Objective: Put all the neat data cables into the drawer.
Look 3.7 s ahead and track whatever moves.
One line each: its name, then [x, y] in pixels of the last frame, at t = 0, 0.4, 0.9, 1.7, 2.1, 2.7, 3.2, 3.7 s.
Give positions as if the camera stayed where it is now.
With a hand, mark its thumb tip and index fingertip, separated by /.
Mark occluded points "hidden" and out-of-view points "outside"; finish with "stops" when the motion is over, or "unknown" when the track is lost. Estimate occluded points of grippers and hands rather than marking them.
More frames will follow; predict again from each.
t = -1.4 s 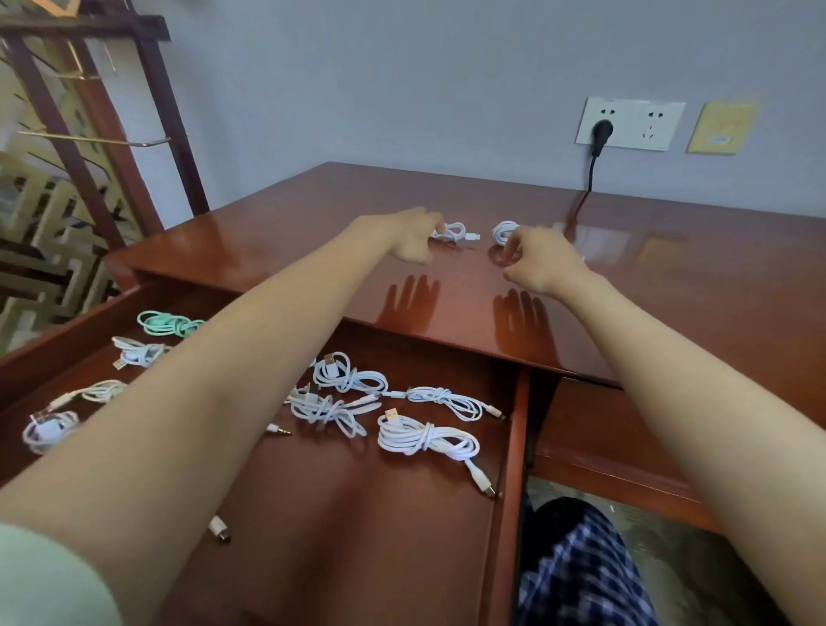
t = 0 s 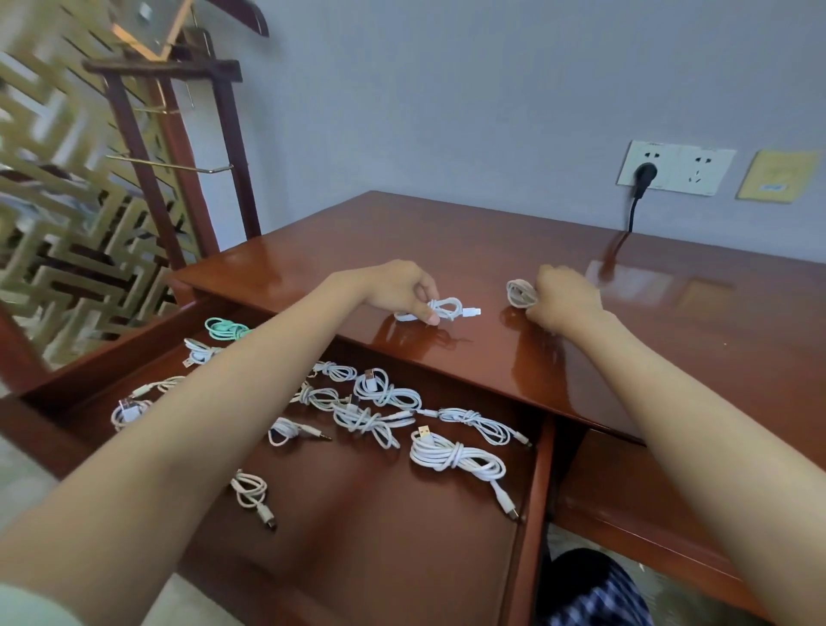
small white bundled data cable: [441, 310] [423, 352] [437, 332] [374, 436] [365, 443] [397, 387] stops
off-white coiled data cable: [521, 294] [490, 306] [453, 302] [409, 420] hidden hidden hidden hidden
red-brown wooden drawer: [303, 471] [303, 471] [303, 471] [303, 471] [303, 471] [303, 471] [320, 445] [354, 410]
left hand: [440, 321]/[435, 304] [422, 363]/[421, 346] [434, 347]/[431, 329] [374, 441]/[377, 418] [366, 442]/[382, 420] [374, 394]/[378, 385] [348, 421]/[401, 312] [381, 383]/[412, 324]
right hand: [531, 303]/[543, 297] [491, 319]/[513, 295] [457, 311]/[475, 290] [421, 440]/[423, 416] [387, 427]/[391, 414] [356, 489]/[384, 448] [398, 420]/[406, 322] [409, 385]/[436, 344]

